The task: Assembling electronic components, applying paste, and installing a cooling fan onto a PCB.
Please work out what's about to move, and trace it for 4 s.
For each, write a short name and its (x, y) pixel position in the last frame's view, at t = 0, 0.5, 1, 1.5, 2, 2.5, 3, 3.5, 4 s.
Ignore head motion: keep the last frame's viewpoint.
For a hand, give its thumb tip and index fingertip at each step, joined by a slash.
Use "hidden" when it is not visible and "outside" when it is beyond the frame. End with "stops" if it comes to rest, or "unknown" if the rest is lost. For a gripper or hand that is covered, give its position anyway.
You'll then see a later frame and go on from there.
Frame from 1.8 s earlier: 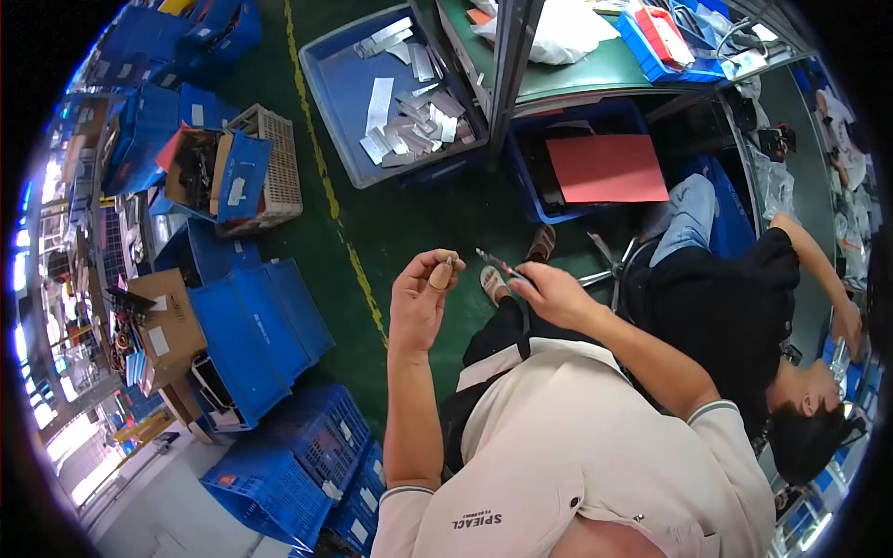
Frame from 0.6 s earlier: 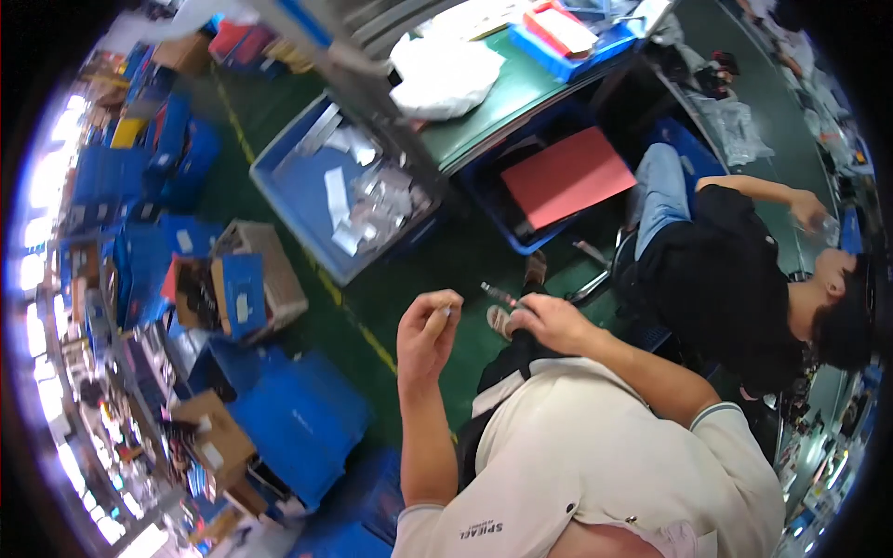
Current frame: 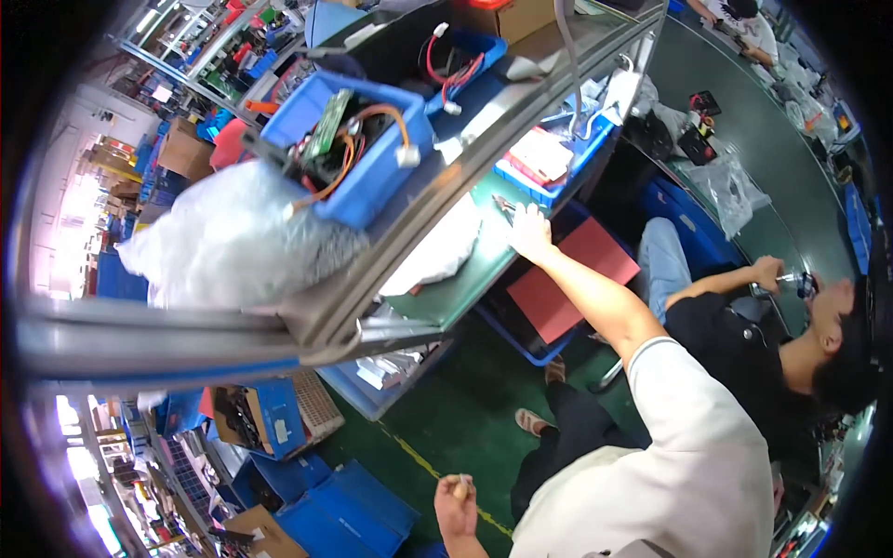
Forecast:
green circuit board with black end panels: hidden hidden hidden hidden hidden hidden (858, 387) hidden (847, 404)
left hand: (463, 484)/(458, 478) (522, 406)/(527, 404) (666, 496)/(662, 491) outside (776, 527)/(776, 526) (802, 482)/(800, 480) (817, 475)/(816, 473) (826, 441)/(824, 439) (847, 434)/(848, 434)
right hand: (505, 227)/(521, 208) (570, 431)/(571, 417) (626, 548)/(621, 549) outside (757, 538)/(756, 538) (854, 415)/(852, 418) (853, 382)/(853, 392) unknown

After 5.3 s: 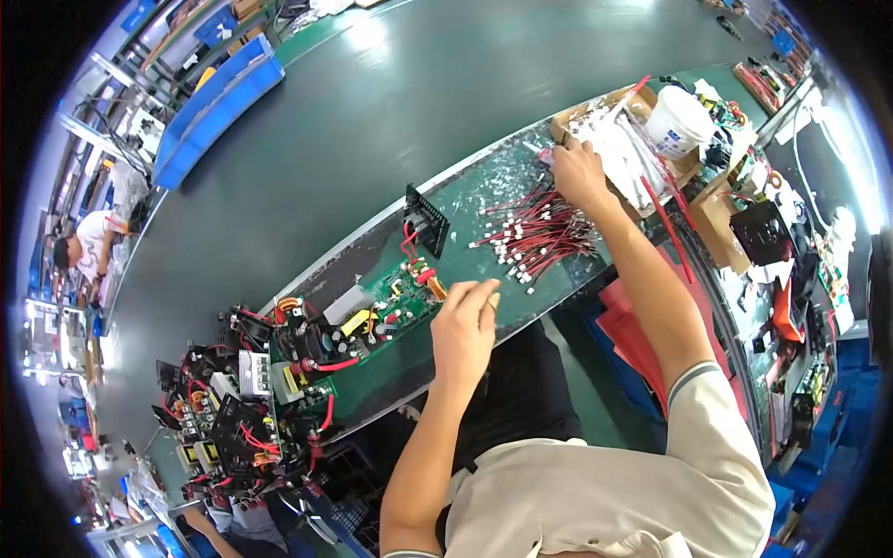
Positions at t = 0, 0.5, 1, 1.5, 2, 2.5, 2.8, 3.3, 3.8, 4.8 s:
white and pink glue tube: (550, 158) (590, 194) (562, 264) (552, 332) (535, 354) (510, 319) (490, 335) (495, 369) (506, 351) (522, 331)
white plastic nozzle: hidden (562, 165) (552, 241) (529, 289) (505, 318) (514, 285) (509, 294) (501, 313) (512, 304) (538, 290)
left hand: (489, 297)/(492, 284) (478, 325)/(459, 288) (650, 474)/(651, 436) (514, 313)/(530, 296) (504, 327)/(516, 310) (522, 356)/(486, 295) (499, 346)/(473, 300) (497, 347)/(497, 324) (521, 351)/(501, 312) (540, 331)/(518, 305)
right hand: (560, 163)/(557, 152) (580, 203)/(586, 174) (562, 285)/(564, 256) (559, 322)/(530, 324) (534, 349)/(517, 359) (507, 332)/(499, 319) (505, 306)/(500, 304) (500, 321)/(490, 320) (509, 315)/(502, 318) (537, 298)/(533, 298)

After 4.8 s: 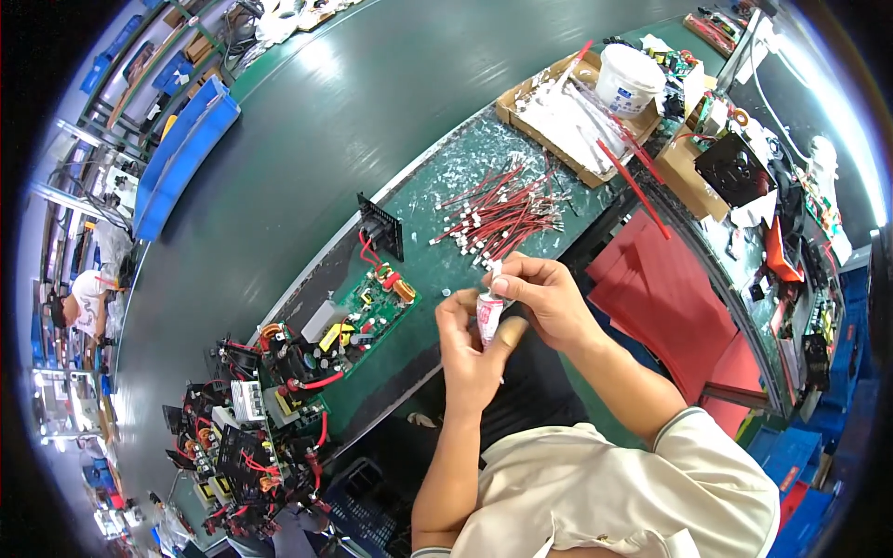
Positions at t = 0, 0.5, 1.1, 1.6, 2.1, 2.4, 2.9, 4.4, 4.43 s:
white and pink glue tube: (488, 317) (472, 376) (463, 397) (473, 341) (457, 367) (472, 372) (464, 345) hidden hidden
left hand: (505, 313)/(480, 291) (464, 356)/(466, 344) (457, 380)/(457, 366) (455, 334)/(450, 323) (427, 360)/(424, 343) (445, 364)/(445, 351) (451, 334)/(439, 324) (752, 198)/(747, 176) (745, 185)/(740, 162)
right hand: (497, 280)/(494, 281) (489, 131)/(495, 125) (493, 128)/(494, 130) (480, 350)/(457, 300) (581, 239)/(530, 251) (606, 270)/(558, 271) (624, 314)/(616, 311) (856, 325)/(837, 296) (857, 312)/(836, 279)

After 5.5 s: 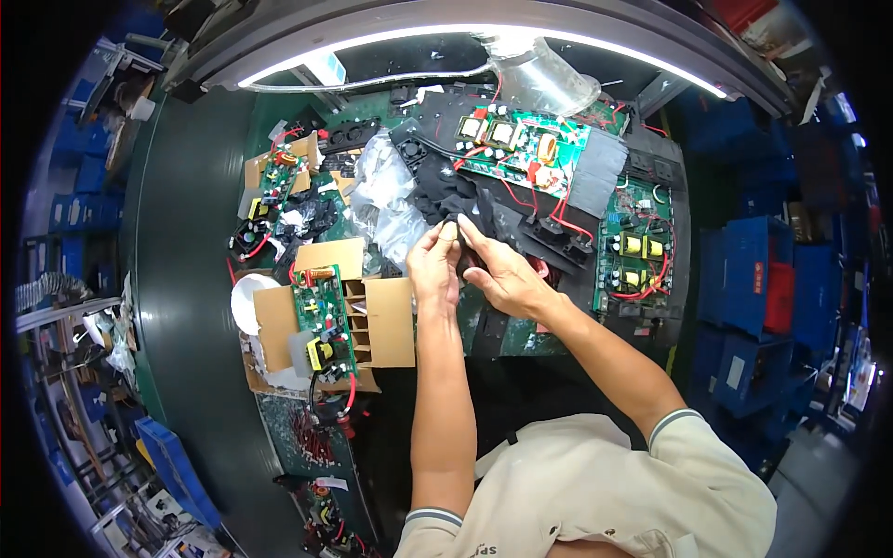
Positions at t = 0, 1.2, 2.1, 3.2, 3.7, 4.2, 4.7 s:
white and pink glue tube: (331, 483) (331, 483) (331, 483) (331, 483) (331, 483) (330, 471) (356, 497)
black cloth rag: (452, 220) (431, 198) (400, 211) hidden hidden hidden hidden
left hand: (449, 226)/(448, 219) (439, 222)/(436, 211) (469, 194)/(470, 187) (362, 507)/(357, 503) (349, 498)/(337, 495) (364, 512)/(354, 512) (344, 516)/(339, 510)

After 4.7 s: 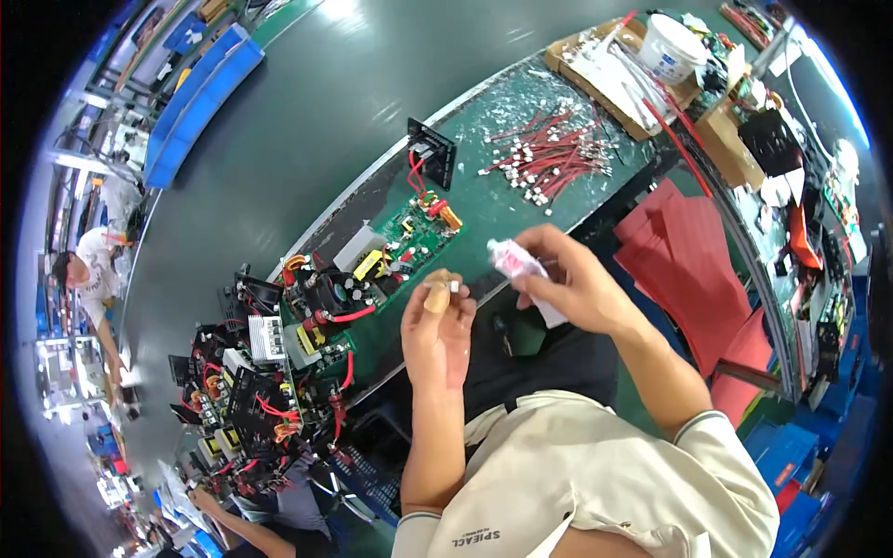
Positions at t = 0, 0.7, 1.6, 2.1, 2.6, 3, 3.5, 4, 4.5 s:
white and pink glue tube: (527, 278) (507, 291) (604, 312) (611, 286) (656, 289) (669, 339) (663, 364) (617, 365) (588, 386)
round black wheeled stool: hidden hidden hidden hidden hidden (549, 401) (549, 401) (549, 401) (531, 409)
left hand: (440, 292)/(440, 275) (456, 287)/(447, 265) (434, 322)/(435, 282) (423, 354)/(523, 296) (582, 321)/(632, 336) (656, 387)/(635, 376) (628, 421)/(623, 396) (557, 395)/(556, 386) (509, 371)/(514, 363)
right hand: (521, 279)/(513, 251) (513, 305)/(512, 283) (596, 303)/(593, 299) (612, 286)/(603, 265) (665, 282)/(671, 262) (677, 333)/(673, 326) (672, 358)/(668, 352) (625, 357)/(619, 354) (593, 377)/(589, 375)

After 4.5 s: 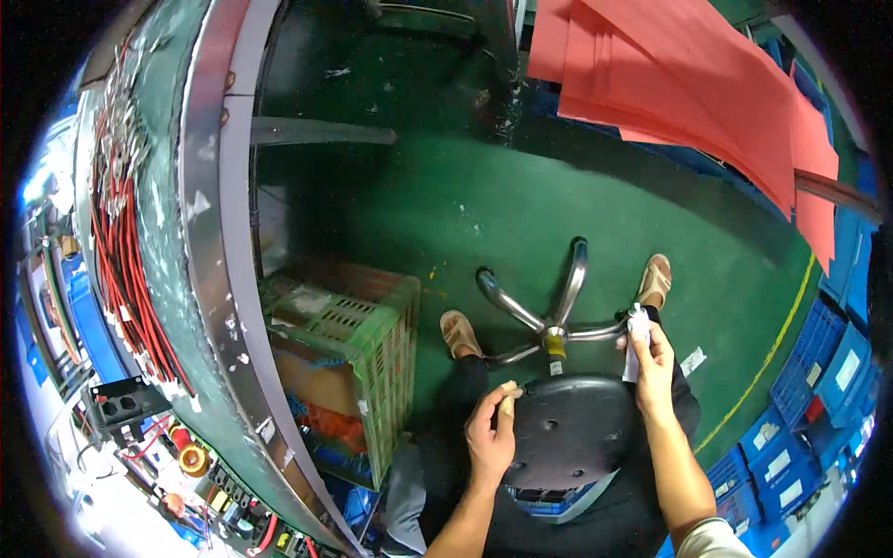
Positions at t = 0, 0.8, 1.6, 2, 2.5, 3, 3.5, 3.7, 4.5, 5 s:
white and pink glue tube: (636, 342) (623, 328) hidden hidden (562, 356) outside hidden hidden hidden hidden
white plastic nozzle: hidden hidden hidden hidden (522, 393) outside outside outside hidden hidden
left hand: (508, 401)/(507, 385) (483, 400)/(474, 391) (482, 454)/(448, 459) (502, 460)/(467, 457) (520, 424)/(496, 405) outside outside outside unknown
right hand: (636, 332)/(629, 324) (618, 319)/(613, 313) (559, 173)/(567, 156) outside (535, 394)/(544, 374) outside unknown

